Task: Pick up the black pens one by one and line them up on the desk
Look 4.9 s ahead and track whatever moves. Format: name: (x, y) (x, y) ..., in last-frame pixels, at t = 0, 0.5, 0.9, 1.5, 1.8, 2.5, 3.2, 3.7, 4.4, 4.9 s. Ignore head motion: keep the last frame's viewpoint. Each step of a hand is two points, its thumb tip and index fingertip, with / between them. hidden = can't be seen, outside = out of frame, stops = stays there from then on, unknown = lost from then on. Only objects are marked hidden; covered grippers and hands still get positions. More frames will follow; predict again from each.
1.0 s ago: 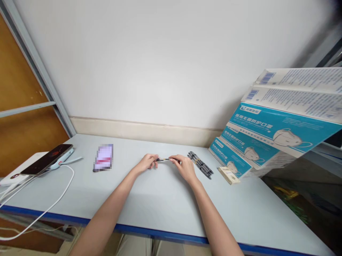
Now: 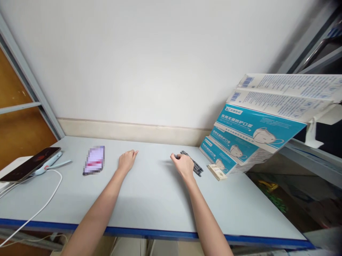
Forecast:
black gel pen: (184, 159) (186, 161) (182, 160) (185, 162) (184, 162) (186, 163) (157, 162) stops
left hand: (137, 152)/(133, 157) (138, 154)/(136, 158) (138, 155)/(136, 157) (139, 154)/(136, 157) (139, 155)/(136, 157) (140, 155)/(137, 157) (151, 161)/(151, 160) (149, 162)/(151, 165) (152, 162)/(152, 165) (152, 162)/(152, 165)
right hand: (173, 153)/(176, 163) (175, 153)/(177, 160) (179, 160)/(177, 155) (189, 161)/(187, 160) (189, 163)/(188, 163) (188, 165)/(190, 164) (162, 160)/(159, 164) (163, 161)/(161, 163) (162, 165)/(161, 162) (162, 163)/(158, 162)

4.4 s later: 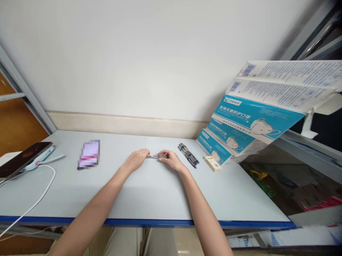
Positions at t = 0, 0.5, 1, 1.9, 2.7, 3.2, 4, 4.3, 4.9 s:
black gel pen: (156, 157) (154, 157) (155, 152) (156, 153) (156, 153) (170, 157) (163, 160) (159, 171) (159, 171)
left hand: (148, 155)/(148, 157) (148, 155)/(148, 158) (141, 151)/(143, 155) (148, 153)/(149, 155) (149, 152)/(151, 155) (150, 157)/(151, 151) (141, 152)/(141, 151) (141, 151)/(141, 151) (148, 153)/(148, 145)
right hand: (159, 158)/(158, 155) (159, 156)/(155, 155) (166, 152)/(162, 152) (161, 152)/(159, 149) (163, 151)/(159, 152) (158, 151)/(162, 159) (150, 159)/(156, 162) (178, 149)/(179, 148) (178, 153)/(178, 152)

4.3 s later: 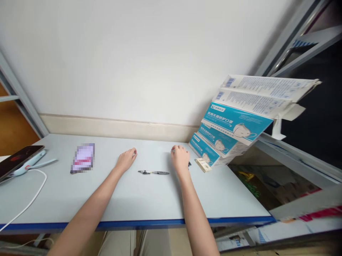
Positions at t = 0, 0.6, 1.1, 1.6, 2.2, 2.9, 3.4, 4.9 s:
black gel pen: hidden (171, 154) (152, 158) (152, 159) (152, 158) (152, 161) (155, 157) (153, 157)
left hand: (136, 154)/(136, 154) (143, 156)/(144, 148) (144, 159)/(142, 161) (146, 160)/(142, 163) (145, 159)/(142, 162) (146, 161)/(143, 164) (142, 157)/(140, 162) (144, 158)/(142, 161)
right hand: (172, 152)/(173, 151) (172, 155)/(172, 155) (155, 158)/(154, 161) (157, 157)/(157, 157) (156, 160)/(156, 157) (154, 163)/(153, 156) (164, 156)/(160, 155) (157, 158)/(157, 151)

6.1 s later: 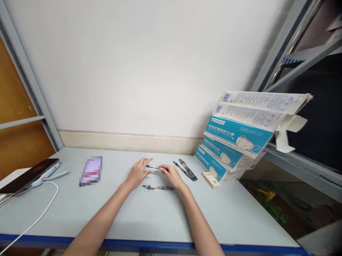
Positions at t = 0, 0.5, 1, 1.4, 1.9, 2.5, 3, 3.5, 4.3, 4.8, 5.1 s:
black gel pen: (158, 168) (157, 168) (158, 171) (160, 174) (169, 171) (157, 187) stops
black gel pen: (183, 170) (183, 170) (183, 170) (183, 170) (183, 170) (183, 170) (187, 168) (157, 166) (157, 171) (155, 167) (155, 169)
left hand: (150, 168)/(153, 163) (149, 168)/(152, 169) (149, 170)/(152, 170) (151, 171)/(154, 168) (147, 169)/(145, 169) (144, 166)/(144, 169) (146, 167)/(145, 169) (145, 168)/(145, 162) (149, 170)/(147, 174) (147, 168)/(145, 171) (147, 168)/(146, 171)
right hand: (161, 168)/(157, 169) (162, 167)/(158, 170) (162, 171)/(161, 177) (153, 170)/(152, 170) (156, 167)/(161, 172) (153, 172)/(152, 175) (186, 172)/(186, 167) (159, 168)/(157, 168) (161, 171)/(160, 175) (160, 170)/(161, 165) (161, 170)/(161, 162)

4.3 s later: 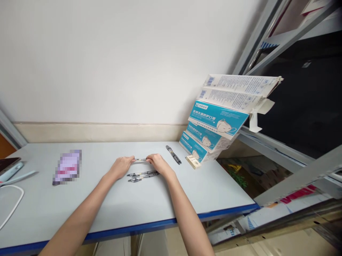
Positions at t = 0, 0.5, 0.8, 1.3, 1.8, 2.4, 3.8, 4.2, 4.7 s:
right hand: (146, 159)/(146, 164) (145, 159)/(146, 154) (147, 158)/(146, 151) (145, 161)/(145, 163) (147, 158)/(145, 155) (146, 161)/(146, 157) (148, 160)/(146, 155) (148, 158)/(147, 158) (144, 161)/(142, 156)

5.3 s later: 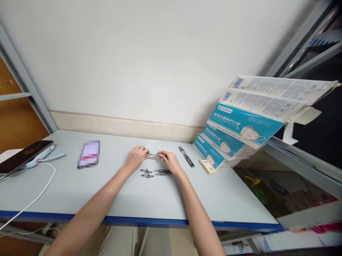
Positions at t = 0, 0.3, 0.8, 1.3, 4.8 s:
black gel pen: (156, 154) (155, 155) (156, 155) (169, 157) (160, 168)
left hand: (149, 154)/(148, 154) (150, 155)/(152, 153) (149, 156)/(150, 155) (142, 152)/(139, 151) (140, 153)/(140, 155)
right hand: (161, 154)/(157, 156) (161, 154)/(157, 156) (159, 155)/(156, 157) (158, 154)/(162, 161) unknown

